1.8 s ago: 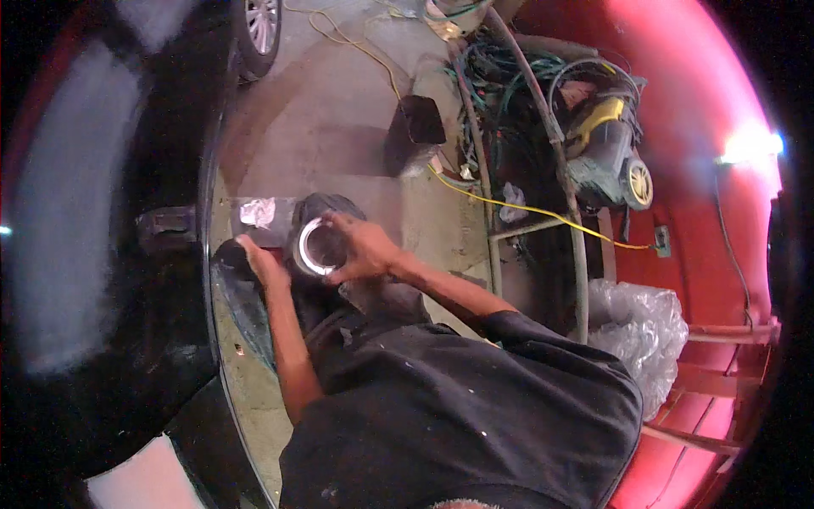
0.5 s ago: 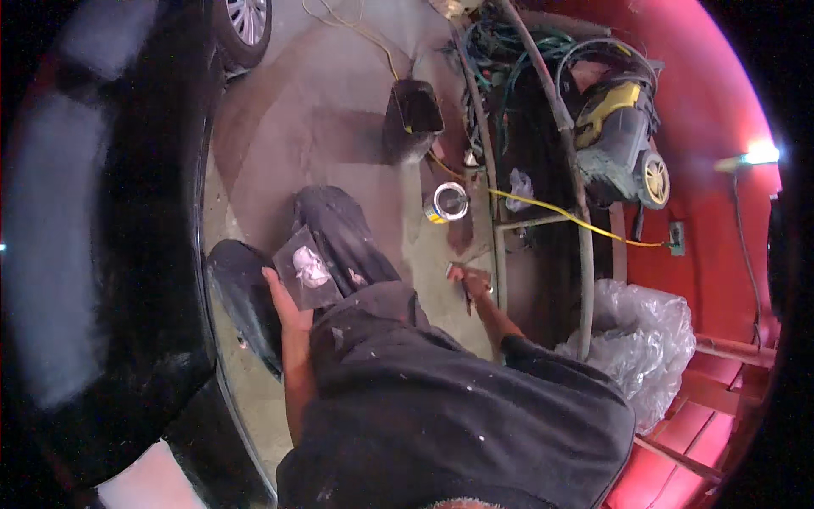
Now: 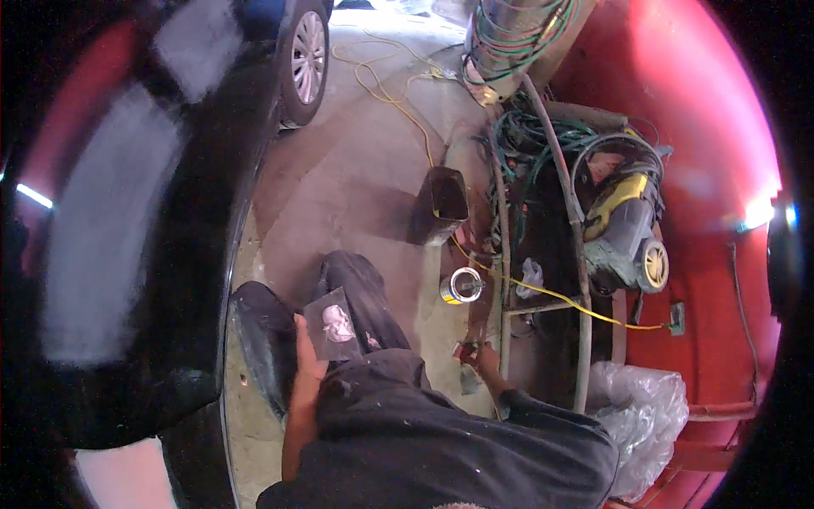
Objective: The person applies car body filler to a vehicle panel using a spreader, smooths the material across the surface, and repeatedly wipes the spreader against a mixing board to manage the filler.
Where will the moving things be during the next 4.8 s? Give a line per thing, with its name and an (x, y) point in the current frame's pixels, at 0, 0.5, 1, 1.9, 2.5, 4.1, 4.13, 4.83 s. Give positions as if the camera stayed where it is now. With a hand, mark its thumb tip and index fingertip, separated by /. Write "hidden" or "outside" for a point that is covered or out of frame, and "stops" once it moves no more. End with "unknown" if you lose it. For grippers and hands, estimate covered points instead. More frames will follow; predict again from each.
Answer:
square metal mixing plate: (333, 326) (333, 327) (338, 324) (301, 344) (293, 349) (298, 335) (298, 335) (307, 332)
flat metal spreader: (469, 378) (471, 378) (469, 377) (380, 328) (349, 338) (360, 357) stops
red hardener tube: (466, 352) (462, 354) (464, 349) (345, 294) (307, 301) (297, 306) stops
left hand: (294, 315)/(321, 305) (296, 317)/(322, 307) (301, 314)/(326, 305) (260, 344)/(283, 324) (252, 350)/(276, 329) (256, 333)/(278, 316) (255, 332)/(278, 316) (270, 333)/(286, 329)
right hand: (462, 358)/(476, 341) (459, 360)/(467, 350) (461, 354)/(466, 351) (348, 290)/(348, 290) (314, 289)/(315, 296) (312, 303)/(317, 308) stops

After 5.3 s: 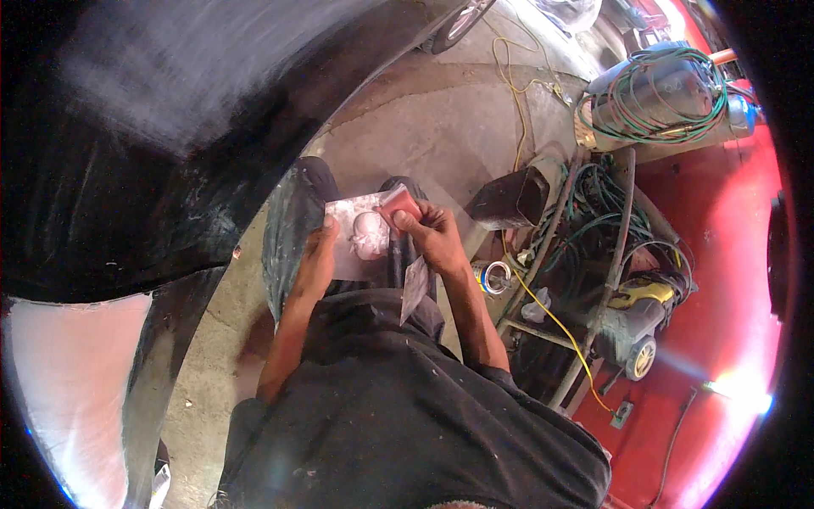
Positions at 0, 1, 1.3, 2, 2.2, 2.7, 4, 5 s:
square metal mixing plate: (360, 237) (363, 226) (345, 226) (362, 238) (347, 229) (334, 200) (336, 198) (344, 208)
flat metal spreader: (413, 289) (414, 286) (453, 310) (455, 271) (437, 244) (396, 235) (383, 210) (389, 205)
red hardener tube: (398, 207) (458, 204) (473, 275) (447, 333) stops
left hand: (328, 218)/(336, 229) (338, 215)/(347, 222) (299, 204)/(329, 196) (328, 214)/(355, 211) (305, 212)/(330, 201) (283, 199)/(314, 184) (329, 218)/(324, 188) (311, 190)/(343, 180)
right hand: (398, 216)/(394, 221) (420, 215)/(414, 219) (457, 271)/(451, 277) (474, 249)/(449, 255) (456, 212)/(428, 227) (411, 218)/(386, 238) (403, 201)/(393, 193) (422, 248)/(383, 215)

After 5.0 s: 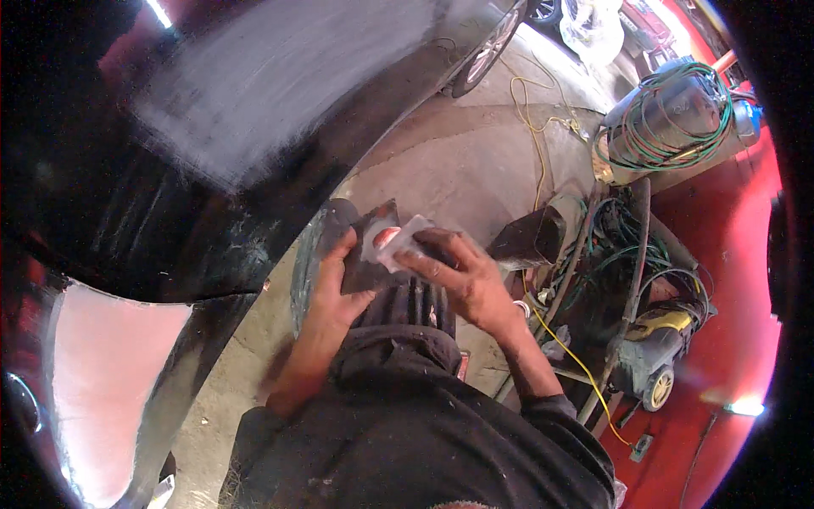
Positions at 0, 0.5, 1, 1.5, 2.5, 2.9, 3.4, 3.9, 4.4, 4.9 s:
square metal mixing plate: (370, 248) (360, 234) (366, 229) (354, 220) (356, 243) (361, 236) (363, 236) (353, 227) (367, 248) (364, 253)
flat metal spreader: (410, 246) (414, 248) (388, 257) (422, 240) (438, 229) (410, 248) (395, 255) (419, 245) (433, 219) (428, 236)
left hand: (340, 230)/(369, 223) (341, 219)/(359, 210) (333, 215)/(364, 201) (344, 241)/(345, 212) (325, 226)/(350, 219) (347, 222)/(360, 213) (331, 221)/(362, 209) (337, 251)/(333, 218) (367, 240)/(368, 221) (336, 231)/(366, 223)
right hand: (440, 285)/(404, 254) (434, 283)/(397, 255) (424, 297)/(384, 273) (452, 238)/(446, 223) (460, 263)/(432, 234) (435, 284)/(397, 257) (420, 304)/(380, 280) (450, 239)/(446, 232) (449, 224)/(436, 202) (455, 270)/(429, 238)

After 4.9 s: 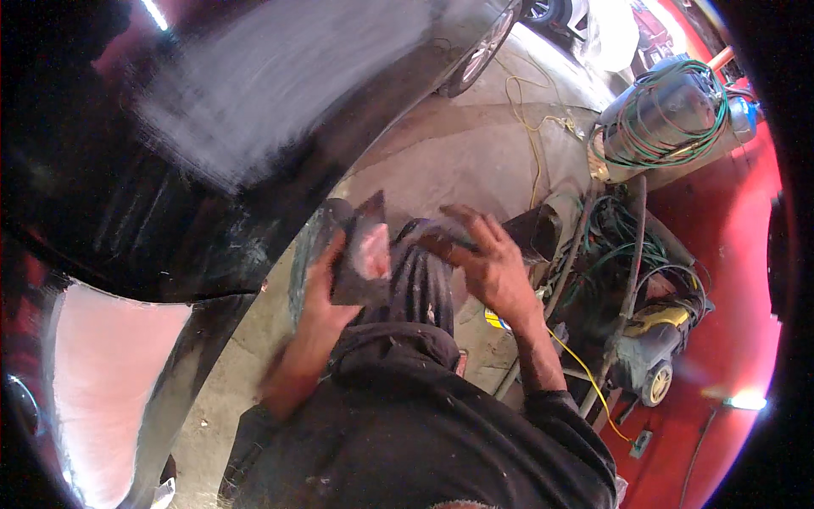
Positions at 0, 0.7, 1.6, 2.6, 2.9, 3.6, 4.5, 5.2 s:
square metal mixing plate: (364, 252) (362, 233) (370, 242) (355, 239) (356, 228) (363, 234) (370, 265) (357, 239)
flat metal spreader: (429, 234) (399, 248) (404, 248) (438, 216) (408, 246) (397, 252) (433, 216) (436, 216)
left hand: (337, 229)/(366, 222) (345, 223)/(365, 214) (393, 267)/(385, 212) (318, 221)/(342, 206) (338, 218)/(357, 205) (332, 208)/(376, 198) (389, 277)/(386, 243) (326, 221)/(344, 207)
right hand: (455, 269)/(430, 237) (432, 287)/(387, 262) (429, 240)/(424, 233) (465, 248)/(432, 223) (434, 291)/(393, 266) (423, 305)/(384, 276) (450, 219)/(441, 211) (456, 262)/(417, 237)

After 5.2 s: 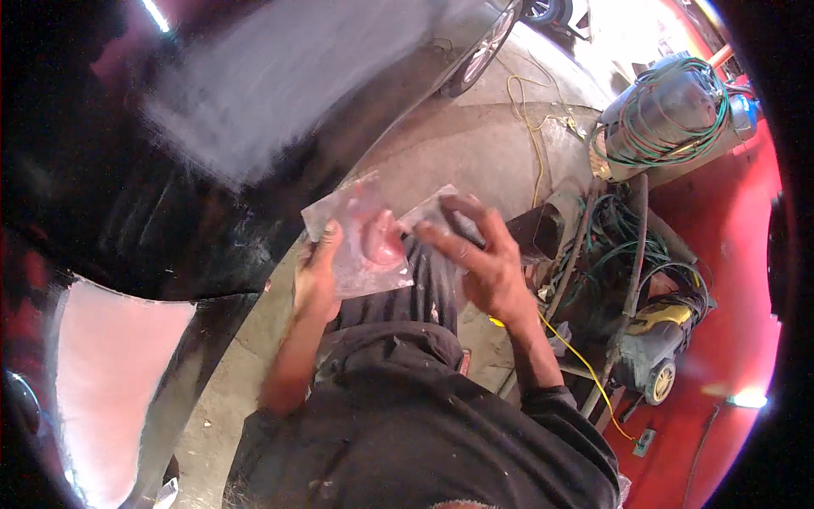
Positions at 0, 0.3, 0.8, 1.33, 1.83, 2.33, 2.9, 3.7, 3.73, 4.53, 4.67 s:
square metal mixing plate: (357, 239) (359, 231) (365, 252) (397, 251) (363, 231) (354, 225) (364, 238) (390, 243) (383, 256) (346, 231) (355, 234)
flat metal spreader: (435, 215) (403, 234) (418, 242) (422, 254) (384, 257) (403, 252) (406, 247) (466, 211) (453, 210) (383, 250) (372, 266)
left hand: (326, 221)/(344, 208) (341, 218)/(358, 205) (330, 227)/(368, 219) (406, 277)/(414, 231) (333, 226)/(368, 218) (340, 215)/(356, 201) (334, 213)/(372, 203) (387, 257)/(382, 230) (379, 251)/(374, 227) (331, 223)/(356, 215) (325, 223)/(359, 212)
right hand: (456, 261)/(417, 236) (424, 280)/(389, 250) (435, 290)/(405, 260) (430, 240)/(420, 232) (412, 300)/(368, 275) (427, 297)/(390, 273) (432, 295)/(394, 266) (469, 219)/(458, 207) (468, 215)/(458, 202) (407, 294)/(366, 264) (406, 308)/(360, 286)

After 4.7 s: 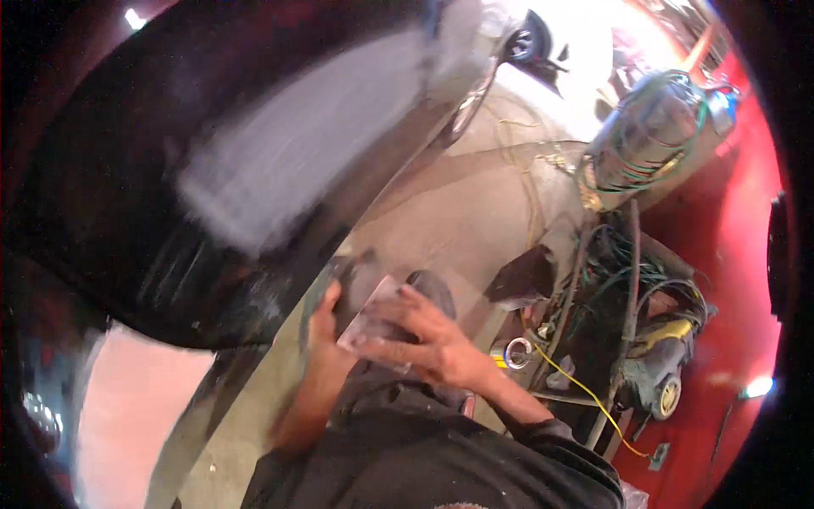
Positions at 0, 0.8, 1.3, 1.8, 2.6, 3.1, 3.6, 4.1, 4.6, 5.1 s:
square metal mixing plate: (357, 290) (390, 306) (365, 300) (350, 296) (418, 308) (396, 303) (371, 265) (363, 295) (358, 295) (373, 306)
flat metal spreader: (375, 319) (428, 287) (395, 309) (404, 298) (401, 272) (405, 282) (399, 301) (442, 282) (400, 313) (408, 299)
left hand: (330, 281)/(361, 269) (395, 319)/(398, 288) (341, 290)/(369, 283) (332, 285)/(348, 274) (423, 334)/(421, 293) (407, 333)/(403, 289) (341, 270)/(370, 263) (331, 279)/(352, 266) (333, 286)/(364, 279) (381, 332)/(370, 283)
right hand: (408, 356)/(366, 337) (435, 291)/(429, 282) (423, 344)/(387, 319) (418, 335)/(384, 308) (417, 298)/(407, 286) (418, 283)/(405, 277) (411, 325)/(397, 292) (457, 314)/(432, 283) (419, 349)/(383, 330) (423, 297)/(416, 287)

